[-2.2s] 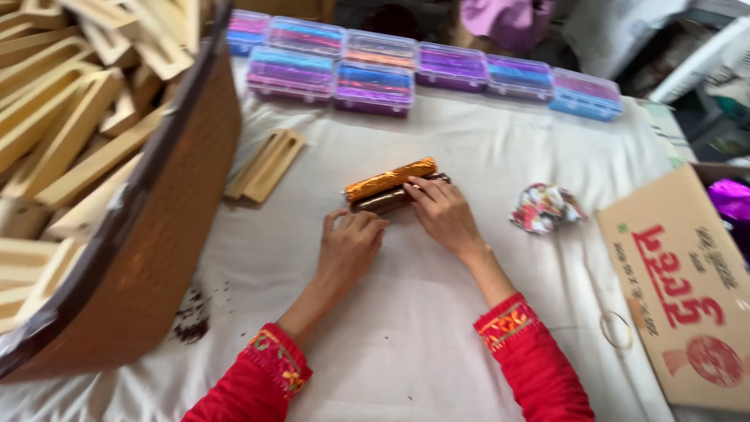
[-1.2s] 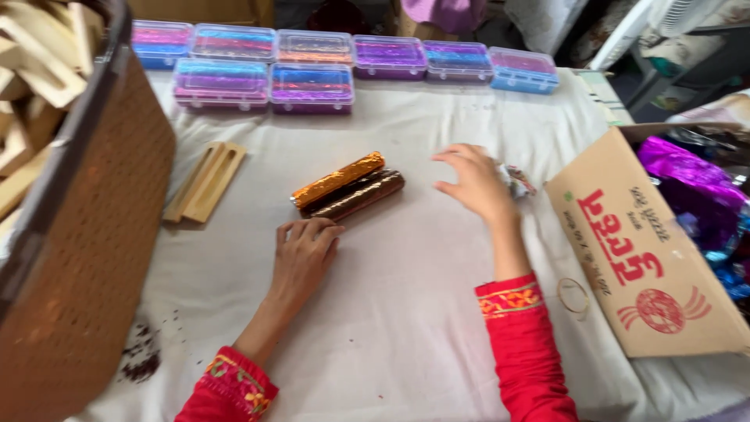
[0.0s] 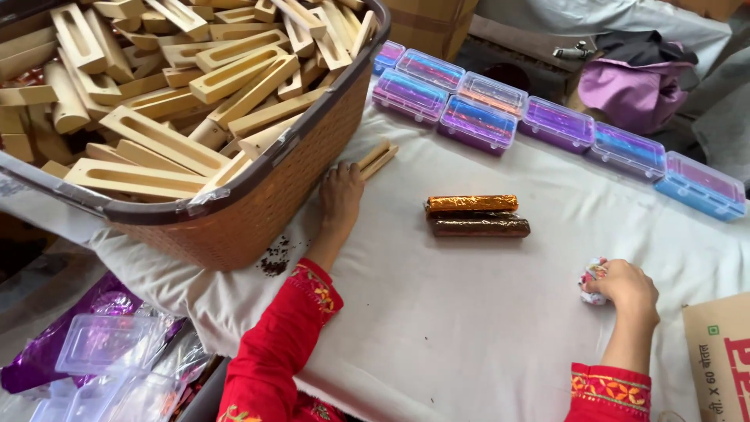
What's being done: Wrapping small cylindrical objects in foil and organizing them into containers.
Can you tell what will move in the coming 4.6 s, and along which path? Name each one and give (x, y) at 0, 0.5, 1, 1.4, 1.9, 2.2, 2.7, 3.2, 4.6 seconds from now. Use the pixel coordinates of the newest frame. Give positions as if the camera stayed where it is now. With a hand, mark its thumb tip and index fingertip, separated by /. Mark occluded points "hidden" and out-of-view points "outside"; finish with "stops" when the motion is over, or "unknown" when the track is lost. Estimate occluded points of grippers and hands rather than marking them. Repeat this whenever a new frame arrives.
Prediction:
crumpled patterned cloth: (594, 281) (598, 273) (622, 227) (719, 244) (635, 322) (524, 284) (491, 284) (478, 281) (489, 286)
slotted wooden holder: (375, 164) (484, 212) (499, 266) stops
slotted wooden holder: (367, 157) (471, 215) (512, 305) (488, 350) (501, 326) (492, 316) (514, 290) stops
left hand: (362, 181)/(353, 172) (454, 233)/(441, 225) (492, 296)/(486, 286) (479, 325)/(481, 301) (476, 317)/(478, 307) (483, 310)/(483, 300) (473, 301)/(493, 258) (468, 309)/(489, 250) (464, 310)/(483, 278)
right hand: (582, 289)/(599, 279) (590, 274)/(601, 259) (631, 243)/(623, 228) (724, 261)/(722, 246) (640, 346)/(648, 343) (524, 302)/(519, 291) (494, 310)/(484, 296) (484, 317)/(474, 295) (498, 313)/(487, 303)

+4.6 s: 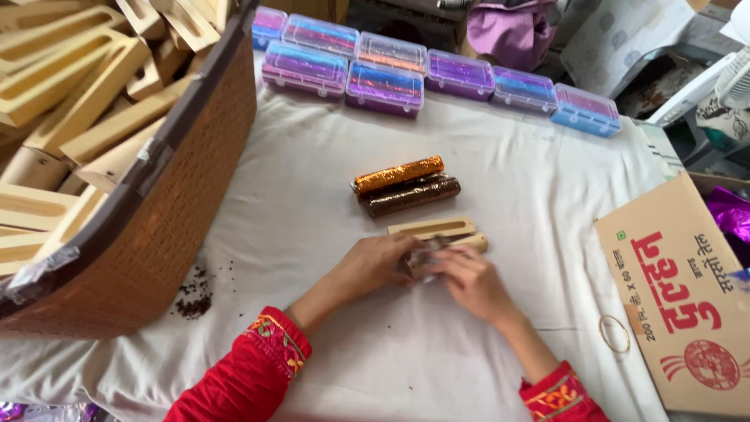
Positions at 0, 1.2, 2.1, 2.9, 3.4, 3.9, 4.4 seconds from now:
crumpled patterned cloth: (427, 258) (446, 244) (425, 259) (420, 262) (486, 254) (493, 245) (477, 246)
slotted wooden holder: (431, 229) (316, 173) (326, 177) stops
slotted wooden holder: (451, 247) (436, 255) (449, 252) (449, 253) (440, 257) (447, 248) (441, 241)
left hand: (410, 285)/(421, 247) (301, 192)/(276, 168) (416, 279)/(401, 258) (414, 284)/(398, 260) (420, 286)/(405, 260) (419, 276)/(410, 254) (414, 257)/(405, 246)
right hand: (443, 276)/(430, 270) (453, 269)/(433, 258) (423, 284)/(421, 274) (431, 285)/(416, 267) (476, 256)/(464, 238) (493, 236)/(486, 225) (480, 249)/(468, 236)

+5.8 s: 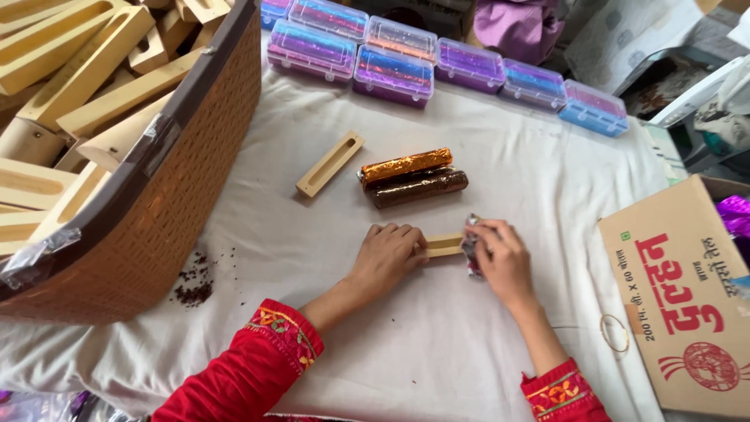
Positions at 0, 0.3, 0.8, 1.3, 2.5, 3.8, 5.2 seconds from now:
crumpled patterned cloth: (472, 244) (433, 253) (446, 251) (448, 255) (475, 237) (482, 232) (428, 252)
slotted wooden holder: (444, 245) (461, 248) (461, 246) (459, 245) (448, 243) (449, 240) (465, 243)
left hand: (424, 259)/(419, 246) (424, 262)/(425, 228) (427, 264)/(420, 243) (429, 266)/(422, 239) (428, 267)/(423, 226) (429, 263)/(416, 224) (424, 263)/(418, 234)
right hand: (481, 241)/(471, 227) (448, 266)/(437, 236) (445, 259)/(450, 234) (451, 266)/(449, 242) (486, 248)/(473, 232) (493, 245)/(477, 230) (452, 268)/(434, 250)

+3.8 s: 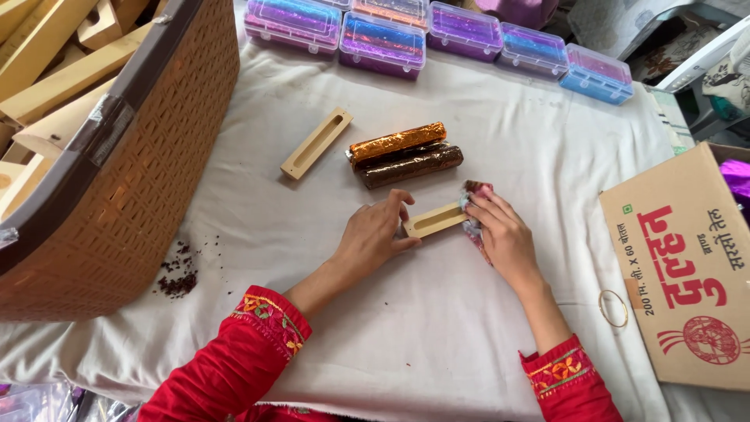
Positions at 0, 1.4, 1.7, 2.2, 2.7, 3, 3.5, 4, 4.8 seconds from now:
crumpled patterned cloth: (475, 209) (419, 231) (434, 222) (443, 235) (434, 237) (480, 211) (467, 201) (468, 210) (430, 230)
slotted wooden holder: (441, 218) (457, 221) (451, 221) (449, 221) (448, 218) (446, 219) (443, 216) (441, 218) (454, 223)
left hand: (420, 243)/(406, 203) (415, 243)/(408, 213) (419, 247)/(411, 216) (417, 250)/(412, 220) (417, 249)/(409, 219) (416, 246)/(408, 215) (417, 242)/(409, 211) (416, 237)/(412, 215) (414, 251)/(404, 232)
right hand: (487, 222)/(470, 207) (445, 247)/(425, 229) (465, 233)/(448, 217) (454, 236)/(450, 225) (442, 241)/(434, 233) (484, 223)/(480, 209) (469, 221)/(469, 192) (470, 224)/(463, 203) (435, 248)/(425, 229)

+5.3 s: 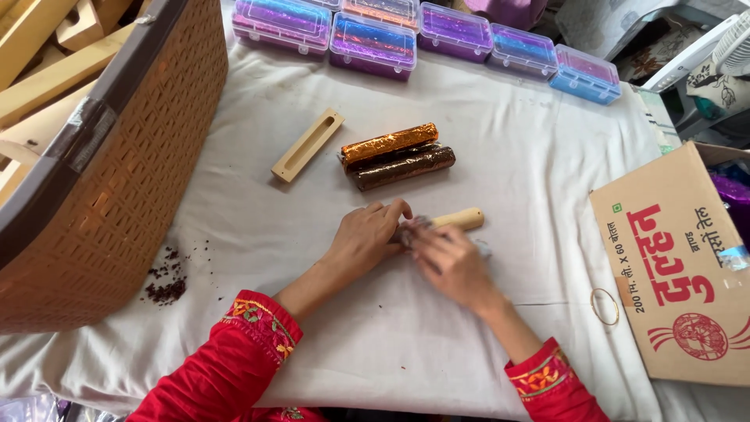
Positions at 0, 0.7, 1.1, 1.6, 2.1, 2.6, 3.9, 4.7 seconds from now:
crumpled patterned cloth: (414, 231) (426, 223) (411, 230) (412, 228) (425, 220) (455, 203) (434, 216) (442, 210)
slotted wooden holder: (445, 224) (438, 224) (440, 223) (438, 220) (441, 216) (427, 217) stops
left hand: (406, 247)/(402, 215) (409, 250)/(401, 216) (406, 247)/(400, 215) (405, 244)/(400, 215) (407, 238)/(403, 217) (399, 231)/(398, 222) (402, 244)/(408, 198) (406, 247)/(407, 191)
right hand: (421, 249)/(413, 231) (441, 245)/(427, 226) (424, 253)/(406, 235) (426, 250)/(409, 232) (440, 237)/(424, 213) (467, 223)/(455, 206) (446, 228)/(438, 212) (454, 228)/(433, 213)

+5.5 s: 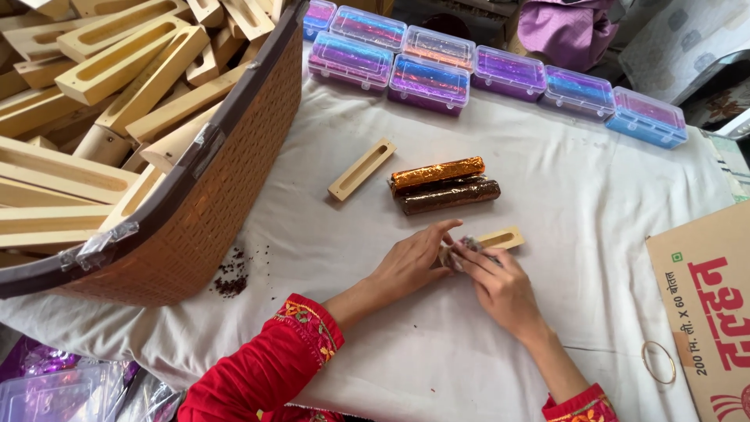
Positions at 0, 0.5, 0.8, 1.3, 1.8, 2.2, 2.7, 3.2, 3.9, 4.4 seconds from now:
crumpled patterned cloth: (463, 252) (467, 255) (500, 243) (493, 238) (481, 242) (469, 243) (474, 245) (486, 243) (459, 256) (462, 266)
slotted wooden holder: (484, 245) (479, 248) (474, 249) (471, 249) (480, 248) (478, 248) (478, 249) (470, 256) (487, 252) (483, 254)
left hand: (450, 272)/(458, 221) (449, 278)/(458, 221) (450, 277)/(457, 221) (450, 274)/(455, 220) (449, 255)/(451, 240) (448, 276)/(445, 252) (449, 279)/(444, 252) (448, 273)/(448, 240) (451, 277)/(447, 252) (453, 281)/(454, 232)
right hand: (478, 271)/(460, 255) (481, 264)/(473, 251) (506, 255)/(499, 243) (503, 261)/(489, 244) (492, 259)/(483, 236) (469, 267)/(468, 249) (477, 264)/(473, 251) (489, 258)/(480, 239) (467, 270)/(464, 257) (459, 274)/(462, 260)

